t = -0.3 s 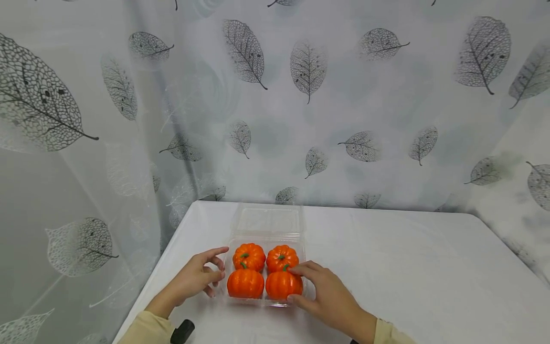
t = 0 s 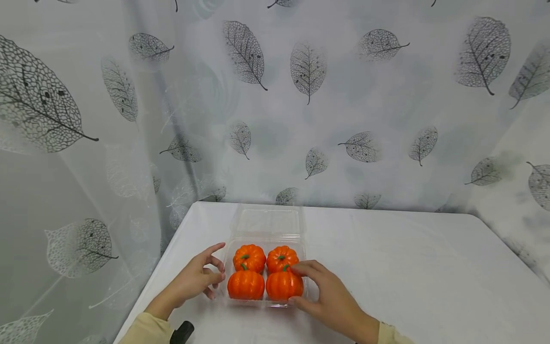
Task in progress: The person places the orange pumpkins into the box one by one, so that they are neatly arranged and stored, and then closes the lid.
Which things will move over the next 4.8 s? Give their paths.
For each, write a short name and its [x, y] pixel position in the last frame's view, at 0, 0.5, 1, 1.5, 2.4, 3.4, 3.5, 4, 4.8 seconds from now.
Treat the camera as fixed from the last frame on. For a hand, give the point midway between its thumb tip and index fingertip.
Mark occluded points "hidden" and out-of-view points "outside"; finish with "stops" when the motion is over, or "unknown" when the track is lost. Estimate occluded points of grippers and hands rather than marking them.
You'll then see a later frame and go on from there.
left hand: [228, 260] [227, 254] [221, 227] [213, 202] [201, 209] [214, 203] [214, 201] [217, 205] [218, 250]
right hand: [291, 285] [299, 269] [309, 240] [318, 207] [326, 215] [322, 207] [324, 204] [322, 205] [314, 258]

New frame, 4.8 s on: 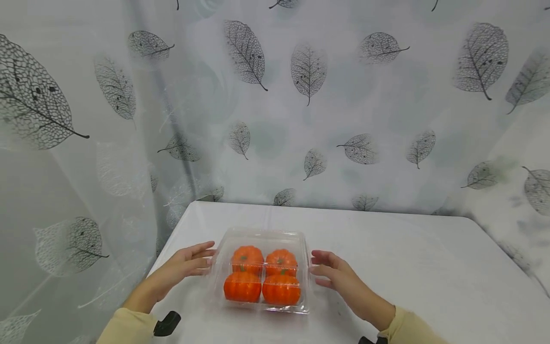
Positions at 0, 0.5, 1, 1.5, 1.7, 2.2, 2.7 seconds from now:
left hand: [215, 250] [212, 285] [217, 290] stops
right hand: [313, 260] [312, 294] [309, 307] [309, 311] [306, 311] [305, 307] unknown

